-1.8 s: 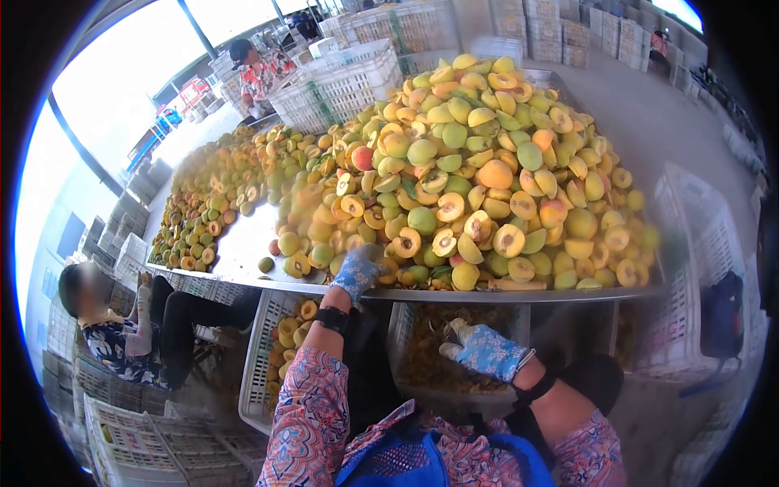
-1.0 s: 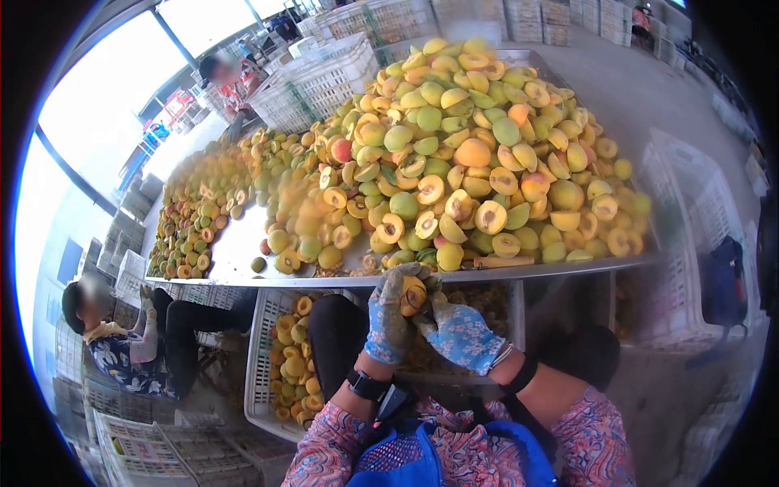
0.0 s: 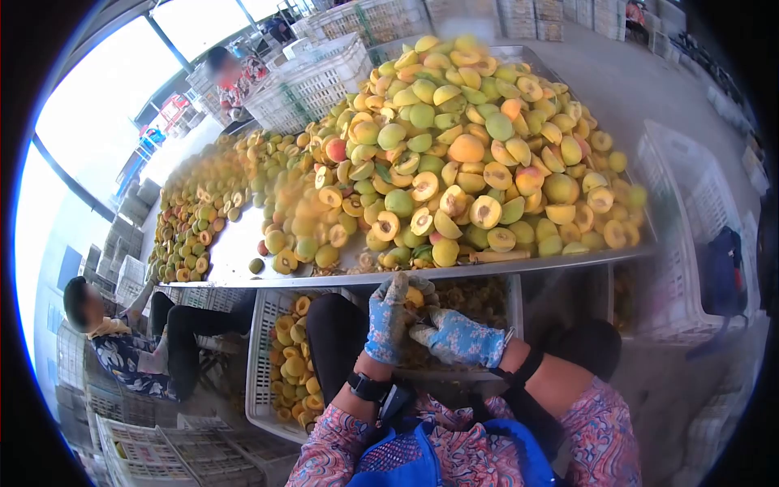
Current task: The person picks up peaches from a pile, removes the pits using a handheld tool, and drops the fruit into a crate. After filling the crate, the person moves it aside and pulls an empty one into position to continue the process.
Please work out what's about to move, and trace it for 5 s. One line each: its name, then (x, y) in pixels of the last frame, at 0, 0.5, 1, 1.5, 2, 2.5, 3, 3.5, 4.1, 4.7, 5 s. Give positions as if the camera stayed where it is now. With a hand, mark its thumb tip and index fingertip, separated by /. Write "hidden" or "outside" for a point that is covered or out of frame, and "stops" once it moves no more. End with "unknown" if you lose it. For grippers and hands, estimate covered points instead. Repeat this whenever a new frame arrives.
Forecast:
metal pitting tool: (421, 315) (423, 320) (420, 320) (423, 318) (424, 314) (422, 314) (426, 319) (432, 315) (440, 289) (436, 293) (447, 289)
yellow peach half: hidden hidden hidden hidden hidden hidden hidden hidden (384, 246) (416, 299) (429, 297)
left hand: (402, 274)/(422, 285) (413, 278)/(430, 297) (413, 278)/(435, 296) (401, 274)/(432, 287) (398, 280)/(419, 282) (407, 274)/(423, 289) (387, 252)/(411, 261) (292, 298)/(289, 288) (390, 262)/(388, 232) (405, 312)/(402, 295) (416, 327)/(417, 311)
right hand: (415, 335)/(417, 323) (417, 341)/(425, 334) (417, 336)/(418, 331) (417, 333)/(422, 343) (419, 320)/(424, 333) (414, 326)/(427, 338) (431, 337)/(434, 327) (437, 335)/(449, 316) (422, 322)/(437, 300) (408, 313)/(421, 301) (422, 300)/(438, 290)

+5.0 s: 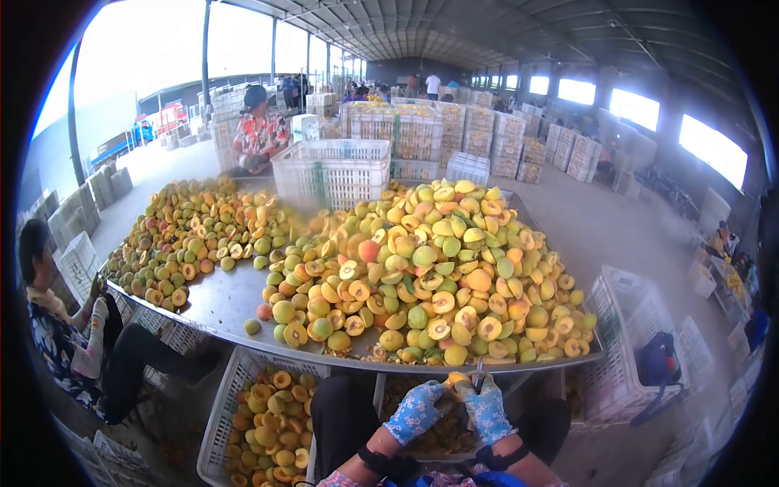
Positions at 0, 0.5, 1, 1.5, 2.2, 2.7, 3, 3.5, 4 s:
metal pitting tool: (478, 375) (458, 376) (440, 385) (434, 394) (435, 397) (439, 401) (438, 400) (448, 390) (444, 391)
yellow peach half: (458, 382) (440, 397) (434, 379) (435, 385) (431, 387) (434, 394) (433, 395) (442, 383) (445, 377)
left hand: (446, 405)/(446, 393) (445, 380)/(452, 368) (414, 361)/(436, 361) (424, 366)/(440, 365) (416, 364)/(439, 372) (428, 367)/(441, 382) (430, 371)/(439, 385) (435, 371)/(444, 373) (433, 370)/(441, 361)
right hand: (460, 383)/(469, 376) (441, 386)/(443, 385) (439, 399)/(453, 392) (433, 411)/(445, 399) (438, 409)/(446, 397) (445, 414)/(448, 402) (443, 418)/(447, 407) (447, 407)/(450, 400) (437, 403)/(435, 411)

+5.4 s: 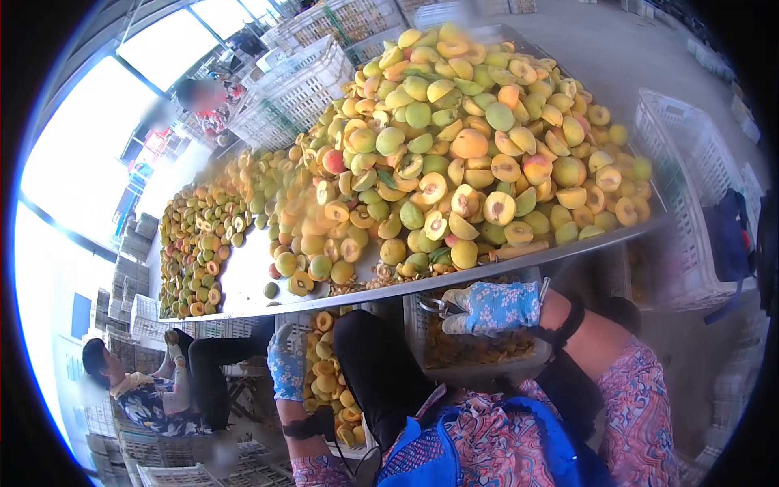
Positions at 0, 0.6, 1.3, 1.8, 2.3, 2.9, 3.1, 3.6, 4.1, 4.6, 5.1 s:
metal pitting tool: (433, 306) (434, 297) (435, 259) (427, 286) (432, 294) (422, 307) (422, 303) (447, 318) (403, 294) (410, 290) (420, 299)
yellow peach half: (393, 252) (386, 259) (413, 283) (418, 281) (417, 278) (415, 286) (410, 284) hidden hidden hidden hidden
yellow peach half: (301, 284) (301, 284) (301, 284) (301, 284) (301, 284) (301, 284) (301, 284) (301, 284) (316, 289) (399, 288) (411, 285)
left hand: (296, 336)/(287, 328) (391, 248)/(376, 244) (401, 265)/(418, 256) (399, 262)/(413, 256) (409, 271)/(414, 255) (400, 283)/(416, 263) (387, 274)/(400, 262) (294, 308)/(280, 296) (316, 281)/(316, 274) (379, 275)/(392, 264) (396, 280)/(406, 267)
right hand: (449, 330)/(447, 307) (445, 317)/(445, 308) (426, 282)/(430, 259) (426, 307)/(439, 286) (425, 307)/(427, 311) (427, 309)/(428, 328) (433, 307)/(433, 323) (458, 331)/(467, 314) (405, 316)/(408, 296) (411, 313)/(424, 293) (416, 316)/(419, 307)

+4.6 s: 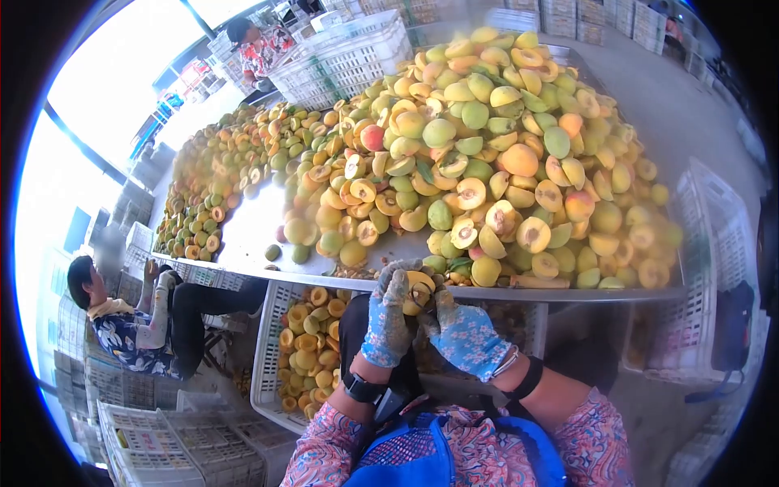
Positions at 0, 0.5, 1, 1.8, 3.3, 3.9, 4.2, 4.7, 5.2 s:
metal pitting tool: (425, 296) (433, 308) (447, 313) (462, 334) (443, 303) (460, 300) (470, 308) (468, 337) (441, 307)
yellow peach half: (416, 292) (430, 292) (441, 293) hidden hidden hidden hidden hidden hidden
yellow peach half: hidden hidden hidden hidden (438, 283) (454, 282) (451, 275) hidden hidden
left hand: (400, 274)/(415, 265) (416, 284)/(428, 272) (425, 290)/(435, 273) (318, 268)/(304, 238) (426, 269)/(440, 264) (435, 266)/(456, 266) (430, 248)/(452, 249) (340, 255)/(339, 242) (390, 248)/(388, 243)
right hand: (421, 320)/(438, 303) (426, 325)/(429, 315) (439, 323)/(437, 341) (465, 351)/(477, 332) (432, 319)/(438, 310) (451, 316)/(455, 331) (467, 328)/(467, 330) (469, 352)/(476, 335) (447, 331)/(453, 309)

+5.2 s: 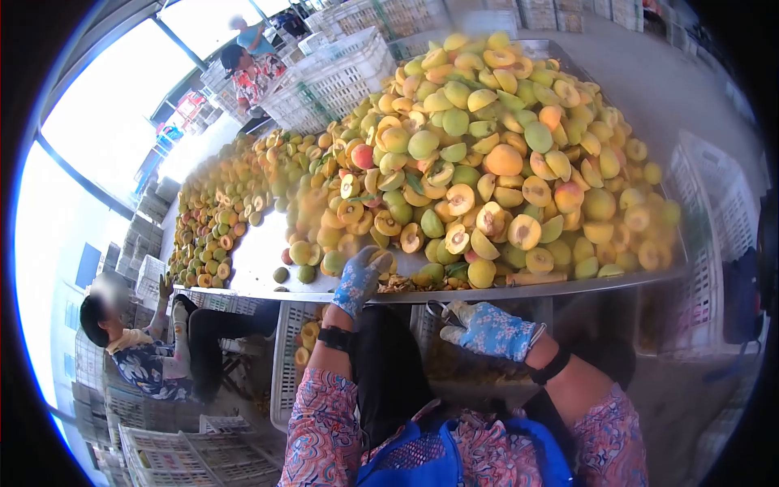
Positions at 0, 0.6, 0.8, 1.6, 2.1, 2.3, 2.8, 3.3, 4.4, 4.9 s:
metal pitting tool: (438, 312) (471, 277) (480, 278) (469, 274) (462, 286) (458, 288) (464, 298) (459, 314) stops
yellow peach half: (381, 261) (446, 287) (456, 289) (453, 270) (439, 282) (443, 280) (454, 288) (454, 293) (454, 293) (449, 273)
left hand: (387, 260)/(386, 256) (450, 286)/(449, 269) (463, 289)/(460, 269) (437, 261)/(449, 260) (456, 280)/(440, 253) (455, 272)/(451, 252) (438, 268)/(457, 265) (438, 266)/(460, 273) (433, 271)/(457, 277) (424, 240)/(447, 249)
right hand: (445, 334)/(452, 313) (457, 296)/(456, 296) (467, 298)/(463, 298) (456, 279)/(456, 278) (459, 309)/(472, 302) (457, 310)/(471, 299) (453, 319)/(466, 303) (451, 325)/(457, 315) (454, 334)/(462, 339) (472, 339)/(467, 327)

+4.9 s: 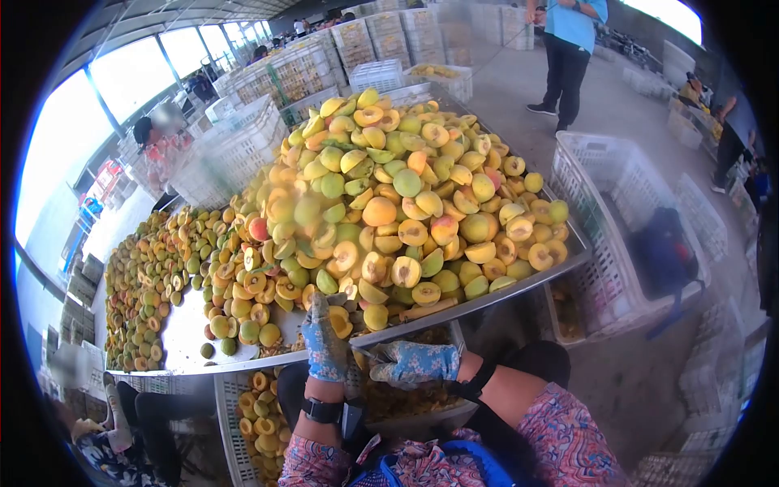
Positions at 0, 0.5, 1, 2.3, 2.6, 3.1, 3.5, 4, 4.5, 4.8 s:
metal pitting tool: (364, 353) (375, 380) (367, 366) (355, 343) (346, 346) (352, 355) (353, 357) (361, 360) (364, 369) (355, 385)
yellow peach half: hidden hidden hidden (338, 338) (335, 344) (343, 347) (344, 341) (350, 347) (356, 357) (345, 375)
left hand: (311, 298)/(334, 302) (236, 371)/(224, 362) (299, 226)/(287, 194) (323, 329)/(333, 318) (320, 332)/(327, 323) (325, 336)/(336, 325) (333, 342)/(338, 327) (339, 347)/(346, 331) (339, 356)/(352, 342) (329, 368)/(344, 359)
right hand: (376, 375)/(372, 365) (389, 391)/(391, 376) (379, 378)/(379, 362) (354, 355)/(361, 333) (351, 367)/(360, 344) (352, 372)/(358, 357) (347, 372)/(355, 379) (356, 375)/(369, 382) (359, 385)/(374, 392) (354, 400)/(368, 407)

